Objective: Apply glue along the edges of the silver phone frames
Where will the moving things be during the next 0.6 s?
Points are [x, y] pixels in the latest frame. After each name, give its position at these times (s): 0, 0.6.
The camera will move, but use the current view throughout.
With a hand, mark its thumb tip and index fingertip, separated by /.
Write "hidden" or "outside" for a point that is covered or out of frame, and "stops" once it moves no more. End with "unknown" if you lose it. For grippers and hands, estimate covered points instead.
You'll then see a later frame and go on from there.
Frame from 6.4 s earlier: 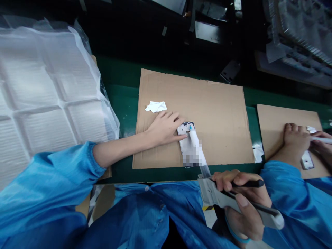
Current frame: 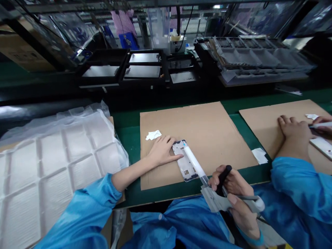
right hand: [229, 186]/[215, 170] [222, 185]/[214, 167]

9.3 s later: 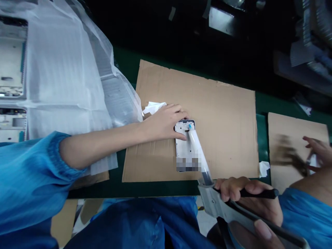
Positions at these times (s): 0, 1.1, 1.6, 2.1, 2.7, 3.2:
grey glue gun with white tube: hidden hidden hidden [207, 199] [202, 203] [202, 204]

